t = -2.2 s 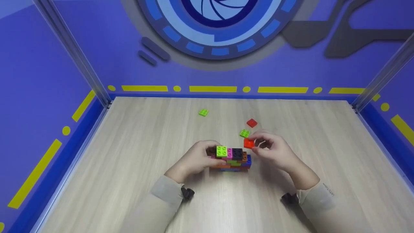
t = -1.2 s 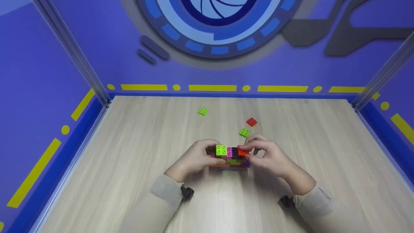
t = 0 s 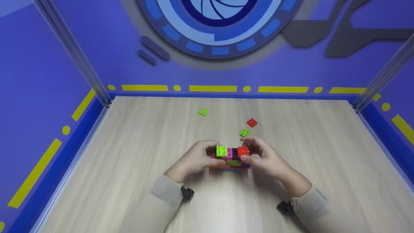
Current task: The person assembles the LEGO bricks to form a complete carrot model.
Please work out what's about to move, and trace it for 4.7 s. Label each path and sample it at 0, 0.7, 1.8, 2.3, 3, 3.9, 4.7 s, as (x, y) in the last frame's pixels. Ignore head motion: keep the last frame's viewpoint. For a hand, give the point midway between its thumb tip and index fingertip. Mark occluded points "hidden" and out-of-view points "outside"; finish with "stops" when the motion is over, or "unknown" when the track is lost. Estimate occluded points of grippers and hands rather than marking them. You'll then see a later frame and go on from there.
lime green square LEGO plate: (203, 112) (203, 112) (203, 112) (205, 111) (217, 114) (220, 131) (230, 148)
left hand: (229, 159) (226, 158) (203, 113) (207, 115) (219, 119) (224, 136) (233, 153)
right hand: (242, 151) (241, 159) stops

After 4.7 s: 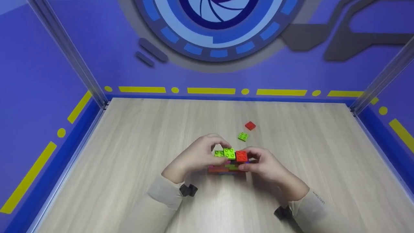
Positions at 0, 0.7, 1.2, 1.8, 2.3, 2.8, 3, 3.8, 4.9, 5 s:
lime green square LEGO plate: (243, 137) (243, 137) (243, 137) (243, 137) (243, 137) (243, 137) (243, 137) (243, 137) (234, 132) (231, 131)
left hand: (232, 157) (234, 159) (236, 157) (236, 158) (235, 159) (235, 159) (235, 158) (242, 133) (236, 135) (232, 135)

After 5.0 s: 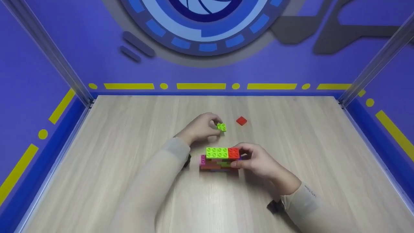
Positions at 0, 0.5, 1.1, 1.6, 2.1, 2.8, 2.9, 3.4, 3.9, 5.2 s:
lime green square LEGO plate: (222, 127) (204, 128) (198, 141) (199, 146) (203, 150) stops
left hand: (223, 131) (208, 132) (205, 144) (205, 150) (209, 152) (212, 154) (213, 154) (214, 156) (214, 155) (216, 163)

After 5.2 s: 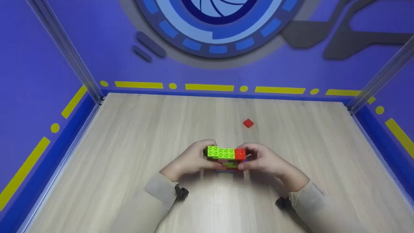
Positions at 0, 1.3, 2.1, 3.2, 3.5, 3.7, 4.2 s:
red square LEGO plate: (248, 123) (247, 123) (246, 125) (256, 133) (251, 142) (249, 147) (247, 151)
right hand: (237, 162) (250, 127) (248, 129) (257, 137) (252, 146) (250, 150) (248, 155)

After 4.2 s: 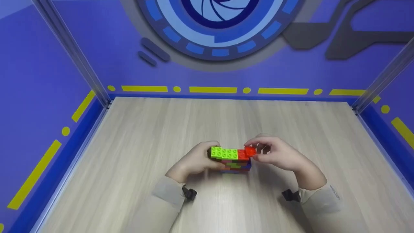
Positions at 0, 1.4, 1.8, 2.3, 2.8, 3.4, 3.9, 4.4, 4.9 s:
multicolored LEGO carrot model: (231, 161) (231, 161) (231, 161) (231, 161) (231, 161) (231, 161) (231, 158) (234, 152) (235, 150)
red square LEGO plate: (243, 154) (242, 154) (241, 154) (241, 154) (241, 154) (241, 154) (241, 149) (245, 138) (245, 134)
lime green square LEGO plate: (232, 154) (232, 154) (233, 154) (232, 154) (232, 154) (232, 153) (232, 148) (235, 137) (235, 134)
lime green square LEGO plate: (216, 152) (216, 152) (216, 152) (216, 152) (217, 152) (217, 151) (217, 146) (221, 134) (221, 131)
red square LEGO plate: (250, 151) (249, 152) (249, 152) (248, 153) (249, 152) (249, 152) (248, 147) (250, 135) (250, 131)
left hand: (226, 164) (226, 164) (226, 164) (227, 164) (226, 164) (221, 163) (218, 160) (221, 154) (221, 152)
right hand: (251, 155) (247, 156) (247, 157) (246, 157) (246, 157) (251, 165) (251, 162) (254, 154) (255, 151)

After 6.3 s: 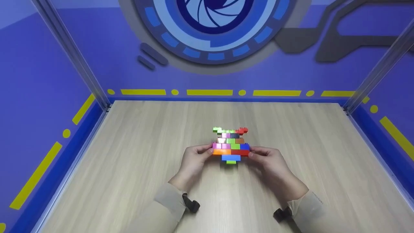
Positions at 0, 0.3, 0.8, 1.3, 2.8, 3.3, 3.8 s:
lime green square LEGO plate: (217, 129) (217, 130) (218, 131) (217, 132) (218, 137) stops
red square LEGO plate: (244, 129) (243, 130) (243, 131) (244, 132) (243, 137) stops

